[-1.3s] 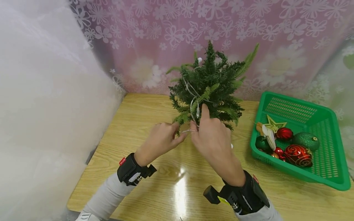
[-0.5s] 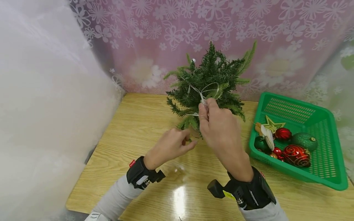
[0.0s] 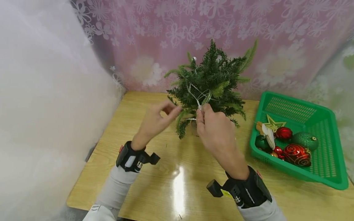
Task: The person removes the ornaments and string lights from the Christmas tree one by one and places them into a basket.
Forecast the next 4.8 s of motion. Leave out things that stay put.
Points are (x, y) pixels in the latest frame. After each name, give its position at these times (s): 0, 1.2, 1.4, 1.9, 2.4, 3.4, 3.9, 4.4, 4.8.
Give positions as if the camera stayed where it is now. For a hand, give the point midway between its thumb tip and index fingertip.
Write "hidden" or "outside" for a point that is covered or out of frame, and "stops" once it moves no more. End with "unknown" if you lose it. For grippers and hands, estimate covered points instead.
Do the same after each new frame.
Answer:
small artificial Christmas tree: (209, 89) (210, 89) (210, 88) (210, 88) (207, 87) (203, 87) (201, 89) (203, 91) (200, 90)
string lights with white bulbs: (200, 106) (219, 117) (219, 118) (219, 119) (215, 117) (224, 101) (229, 92) (233, 90) (226, 94)
left hand: (183, 112) (184, 88) (184, 93) (188, 97) (196, 106) (202, 109) (176, 70) (186, 83) (190, 99)
right hand: (202, 115) (222, 126) (221, 127) (220, 129) (216, 127) unknown

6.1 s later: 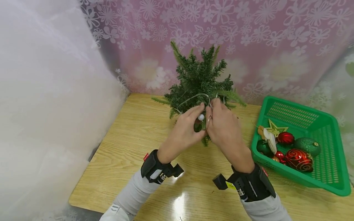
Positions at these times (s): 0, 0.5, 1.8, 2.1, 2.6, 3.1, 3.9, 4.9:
small artificial Christmas tree: (200, 90) (200, 90) (200, 90) (200, 90) (200, 90) (193, 92) stops
string lights with white bulbs: (206, 111) (208, 113) (212, 125) (205, 137) (201, 146) (208, 146) (215, 146) (198, 131)
left hand: (207, 117) (207, 115) (184, 115) (167, 99) (167, 112) (179, 139) (194, 140) (162, 110)
right hand: (212, 107) (214, 109) (212, 126) (202, 141) (199, 149) (206, 149) (213, 149) (197, 129)

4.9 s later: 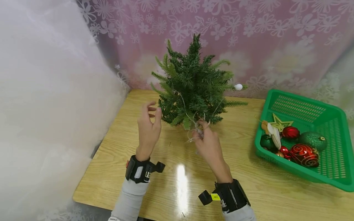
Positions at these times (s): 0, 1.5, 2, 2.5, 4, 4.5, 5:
small artificial Christmas tree: (193, 87) (199, 87) (200, 88) (202, 89) hidden hidden (208, 93)
string lights with white bulbs: (199, 128) (203, 124) (200, 126) (194, 129) (203, 136) (197, 128) (196, 126)
left hand: (161, 106) (192, 123) (200, 129) (199, 130) unknown
right hand: (197, 126) (197, 122) (192, 126) (198, 130) (203, 137) (197, 131) (197, 132)

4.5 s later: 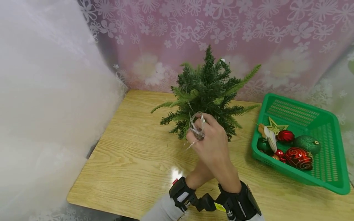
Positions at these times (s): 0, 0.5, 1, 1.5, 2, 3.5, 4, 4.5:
small artificial Christmas tree: hidden (208, 95) (208, 95) (206, 94) (208, 94) (216, 98) (221, 97) (221, 98)
string lights with white bulbs: (196, 129) (195, 127) (197, 125) (204, 122) (207, 125) (224, 153) (224, 135) (221, 125)
right hand: (197, 132) (196, 133) (195, 131) (199, 128) (204, 129) (215, 151) (220, 133) (219, 119)

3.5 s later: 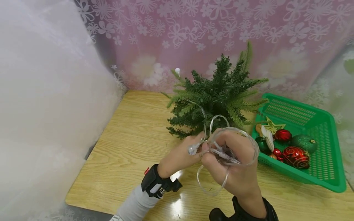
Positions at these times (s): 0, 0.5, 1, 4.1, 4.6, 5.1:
string lights with white bulbs: (222, 152) (223, 134) (219, 124) (216, 151) (229, 159) (206, 188)
left hand: (210, 145) (213, 145) (185, 123) (211, 159) unknown
right hand: (214, 150) (218, 133) (218, 119) (202, 144) (215, 151) (197, 188)

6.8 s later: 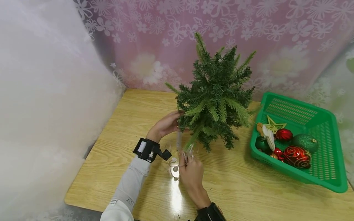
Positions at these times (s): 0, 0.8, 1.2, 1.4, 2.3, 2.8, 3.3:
string lights with white bulbs: (181, 158) (181, 157) (179, 155) (178, 154) (179, 154) (188, 156) (212, 165)
right hand: (184, 156) (184, 153) (180, 143) (179, 145) (182, 144) (193, 150) (218, 165)

